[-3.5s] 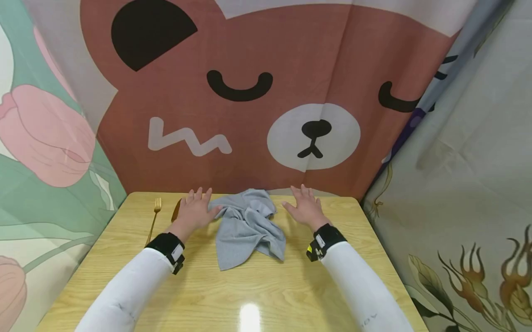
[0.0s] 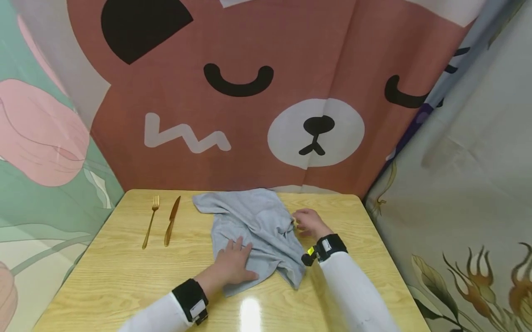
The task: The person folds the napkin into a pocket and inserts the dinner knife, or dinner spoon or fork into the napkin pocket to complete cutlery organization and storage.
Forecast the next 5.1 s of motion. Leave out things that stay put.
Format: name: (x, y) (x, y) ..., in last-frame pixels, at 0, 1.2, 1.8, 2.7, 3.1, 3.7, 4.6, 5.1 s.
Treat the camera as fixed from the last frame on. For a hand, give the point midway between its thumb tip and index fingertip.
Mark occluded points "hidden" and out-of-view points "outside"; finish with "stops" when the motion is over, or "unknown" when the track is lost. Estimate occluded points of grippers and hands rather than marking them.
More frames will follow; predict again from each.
left hand: (257, 260) (239, 273) (238, 273) unknown
right hand: (295, 215) (309, 218) (272, 204) (278, 204) (281, 214) (283, 199) (320, 206) (315, 193)

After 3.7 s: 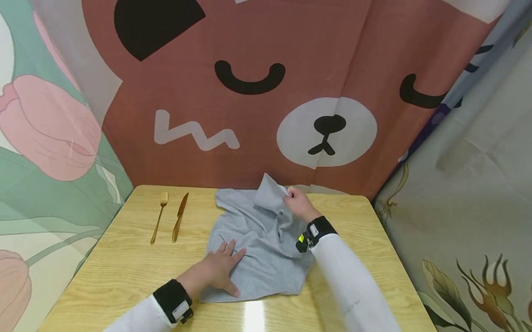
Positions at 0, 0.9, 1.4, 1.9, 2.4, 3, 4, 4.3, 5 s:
light gray cloth napkin: (260, 241) (263, 241) (262, 241) (262, 242) (263, 242) (269, 244) (273, 250) (273, 252) (269, 253)
right hand: (291, 199) (329, 207) (324, 194) (330, 225) (327, 215) (332, 232) (348, 276) (343, 267) (307, 230)

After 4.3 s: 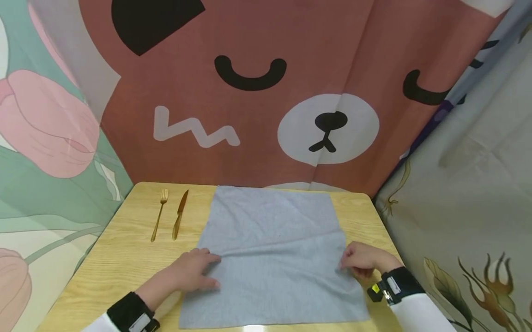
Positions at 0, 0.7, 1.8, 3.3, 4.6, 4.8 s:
left hand: (223, 272) (234, 237) (222, 263) (236, 286) (207, 208) (204, 207)
right hand: (343, 266) (307, 227) (313, 263) (297, 283) (338, 213) (342, 216)

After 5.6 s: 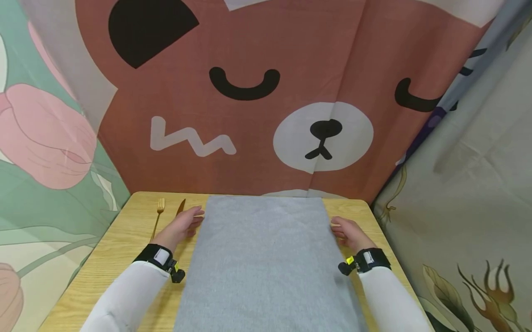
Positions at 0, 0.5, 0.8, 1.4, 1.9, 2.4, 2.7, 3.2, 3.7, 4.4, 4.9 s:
left hand: (204, 211) (202, 208) (203, 208) (208, 204) (211, 201) (214, 198) (210, 197) (210, 194) (209, 186) (210, 186) (209, 182)
right hand: (335, 221) (333, 219) (332, 217) (333, 212) (324, 208) (324, 205) (324, 198) (328, 194) (332, 188) stops

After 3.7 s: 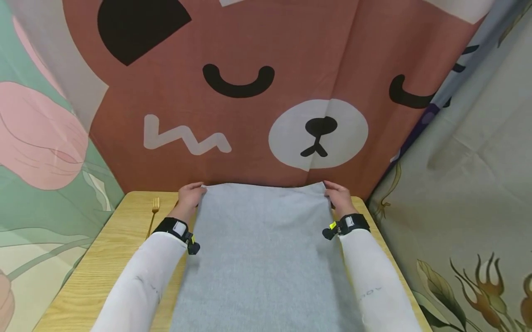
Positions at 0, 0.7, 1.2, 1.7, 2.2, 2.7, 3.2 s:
light gray cloth napkin: (263, 252) (264, 249) (264, 249) (263, 244) (264, 235) (264, 226) (264, 227)
left hand: (204, 185) (205, 185) (204, 181) (199, 171) (197, 162) (196, 155) (194, 159)
right hand: (327, 186) (328, 183) (329, 183) (329, 174) (332, 164) (334, 156) (339, 163)

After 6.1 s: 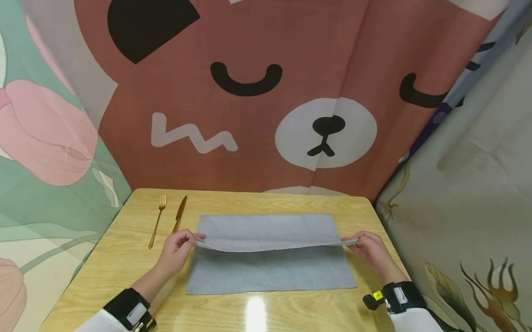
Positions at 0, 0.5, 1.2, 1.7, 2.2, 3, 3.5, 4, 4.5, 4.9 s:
left hand: (195, 243) (196, 255) (198, 270) (201, 281) (200, 285) (199, 293) (199, 296) (198, 297) (198, 296) (201, 290)
right hand: (355, 242) (355, 250) (354, 258) (354, 261) (351, 271) (351, 289) stops

